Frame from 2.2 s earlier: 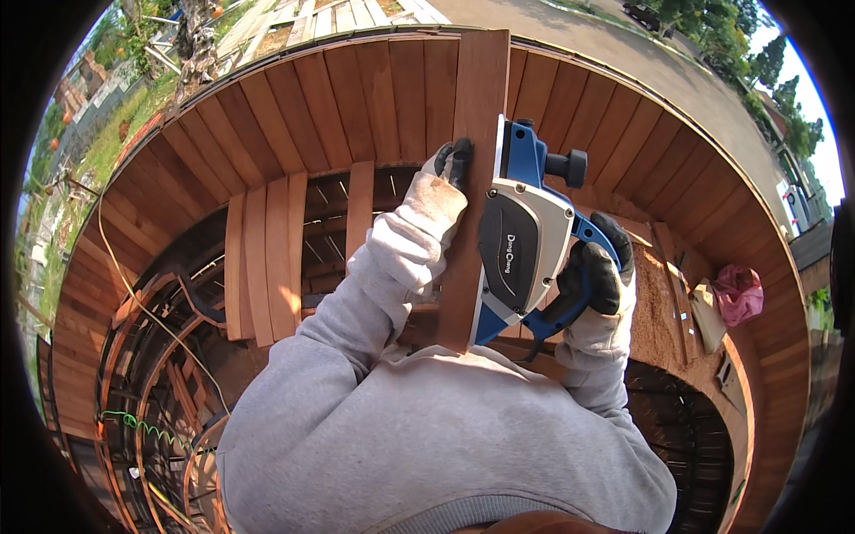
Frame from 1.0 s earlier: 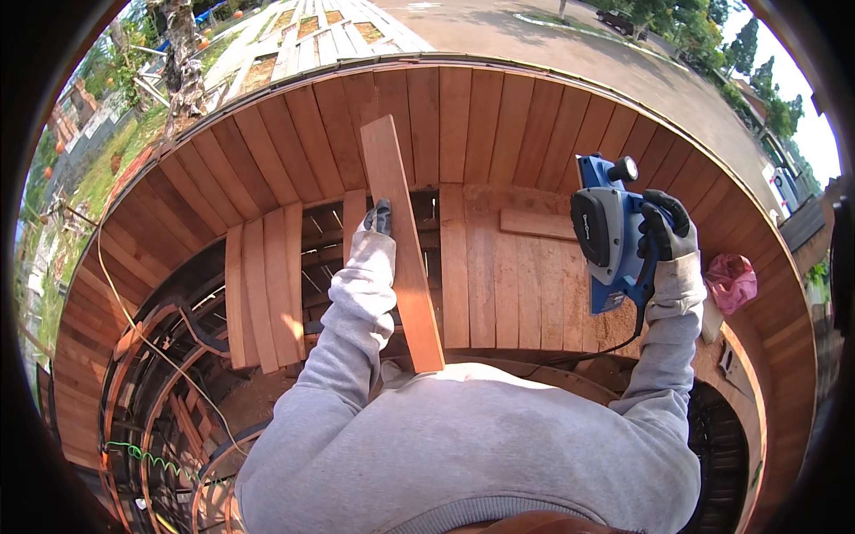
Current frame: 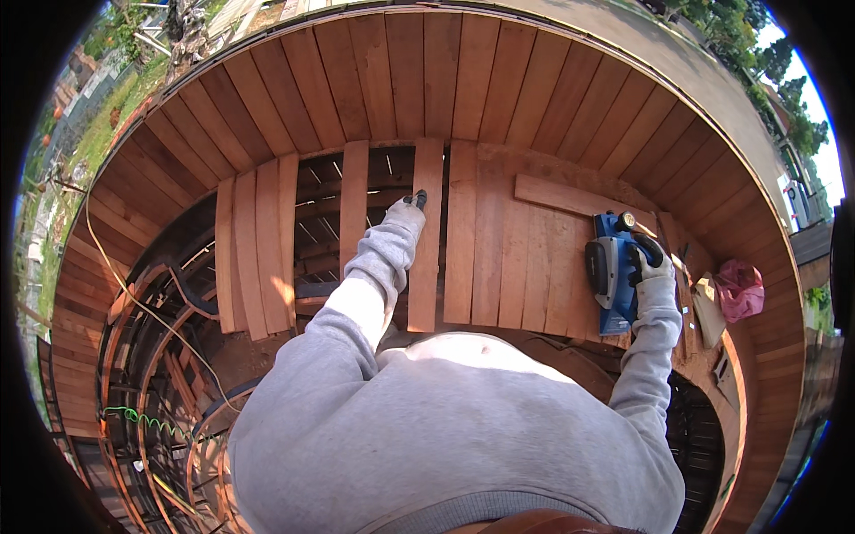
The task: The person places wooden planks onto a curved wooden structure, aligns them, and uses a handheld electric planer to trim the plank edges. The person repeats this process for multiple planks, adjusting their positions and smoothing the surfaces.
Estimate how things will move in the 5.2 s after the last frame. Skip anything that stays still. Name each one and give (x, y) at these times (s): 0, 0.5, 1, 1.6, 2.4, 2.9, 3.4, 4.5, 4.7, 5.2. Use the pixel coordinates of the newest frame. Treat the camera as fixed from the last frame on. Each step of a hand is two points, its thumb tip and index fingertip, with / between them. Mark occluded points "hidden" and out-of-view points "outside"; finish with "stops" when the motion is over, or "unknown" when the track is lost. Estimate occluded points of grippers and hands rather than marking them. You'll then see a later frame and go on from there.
blue electric planer: (616, 272) (614, 273) (615, 272) (565, 245) (583, 198) (650, 86) (618, 260) (612, 259) stops
reddish wooden plank: (425, 235) (434, 231) (434, 231) (466, 177) (504, 204) (511, 213) (422, 232) (434, 232) stops
left hand: (422, 194)/(415, 208) (430, 192)/(422, 202) (429, 192)/(423, 202) (448, 132)/(452, 138) (491, 166)/(502, 174) (483, 177)/(488, 164) (416, 190)/(411, 201) (428, 195)/(421, 203) stops
right hand: (637, 249)/(642, 239) (637, 252)/(642, 240) (633, 255)/(640, 239) (626, 254)/(631, 226) (656, 208)/(651, 179) (722, 121)/(707, 98) (644, 233)/(643, 223) (634, 240)/(636, 228) stops

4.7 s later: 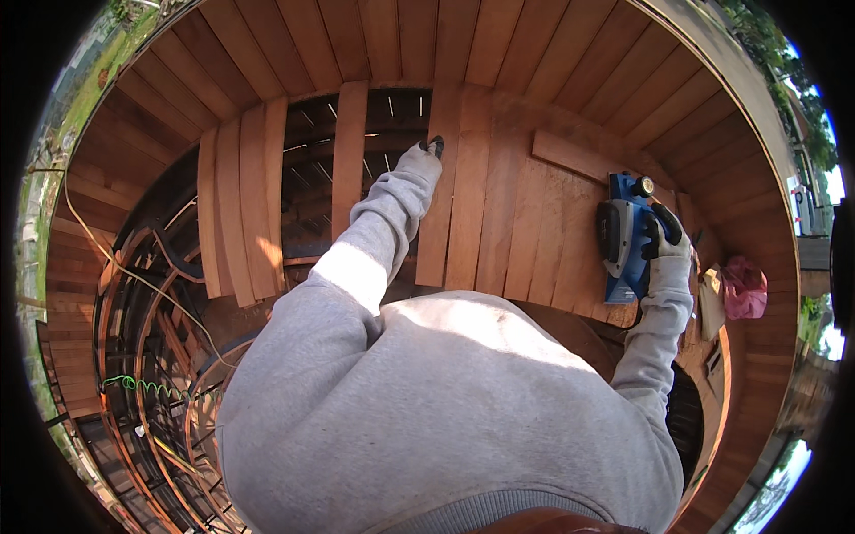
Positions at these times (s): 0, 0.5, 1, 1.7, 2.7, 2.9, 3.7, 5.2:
blue electric planer: (628, 236) (627, 235) (626, 236) (624, 236) (627, 235) (625, 234) (632, 253) (604, 265)
reddish wooden plank: (438, 186) (439, 186) (438, 184) (438, 189) (440, 205) stops
reddish wooden plank: (469, 188) (469, 188) (469, 188) (469, 188) (469, 188) (469, 188) (443, 170) (484, 39)
left hand: (435, 141)/(425, 150) (434, 140)/(424, 149) (438, 145)/(420, 148) (472, 154)/(464, 124) (433, 305)/(444, 293) (435, 307)/(450, 296) (365, 253)/(366, 242) (484, 8)/(468, 1)
right hand: (653, 218)/(657, 205) (653, 216)/(655, 203) (653, 216)/(657, 202) (653, 214)/(658, 200) (653, 212)/(658, 198) (652, 211)/(655, 198) (640, 217)/(687, 182) (661, 288)/(670, 259)

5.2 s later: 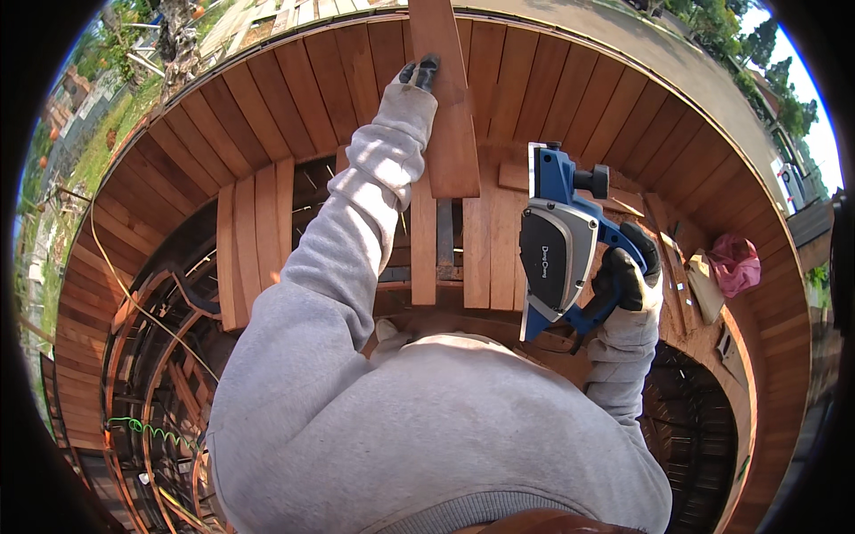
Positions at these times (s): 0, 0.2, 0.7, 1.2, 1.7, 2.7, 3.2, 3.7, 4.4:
blue electric planer: (565, 247) (538, 256) (529, 239) (545, 209) (598, 199) (607, 247) (612, 243) stops
reddish wooden plank: (448, 96) (462, 84) (479, 96) (497, 123) (477, 175) (400, 199) (419, 177) (472, 242) (474, 221)
left hand: (434, 68)/(425, 65) (444, 51)/(433, 50) (473, 75)/(466, 78) (483, 125)/(482, 122) (466, 187)/(464, 183) (398, 209)/(397, 201) (418, 208)/(420, 202) (425, 231)/(454, 218) (437, 224)/(437, 179)
right hand: (620, 251)/(625, 227) (597, 257)/(600, 229) (588, 243)/(583, 222) (603, 212)/(595, 192) (659, 201)/(649, 181) (623, 221)/(629, 211) (631, 217)/(658, 194) (567, 271)/(548, 261) (471, 314)/(509, 288)

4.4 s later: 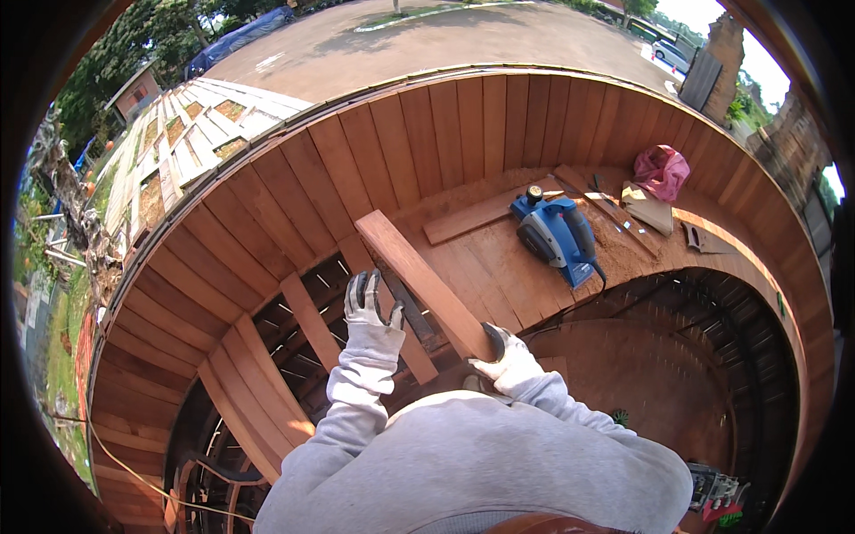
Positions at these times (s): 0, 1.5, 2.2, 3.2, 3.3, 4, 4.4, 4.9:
reddish wooden plank: (407, 342) (378, 302) (384, 309) stops
reddish wooden plank: (427, 287) (400, 294) (400, 292) (410, 300) (410, 300) (415, 295) stops
left hand: (400, 309)/(379, 273) (404, 345)/(390, 315) (393, 326)/(384, 325) (397, 325)/(382, 323) (403, 331)/(385, 326) (400, 346)/(388, 344) (392, 340)/(388, 351) (385, 345)/(382, 347)
right hand: (471, 364)/(488, 325) (422, 341)/(431, 319) (424, 343)/(429, 320) (453, 360)/(450, 367) (456, 358)/(451, 365) (492, 314)/(496, 305) (494, 283)/(501, 283) (490, 285)/(496, 284)

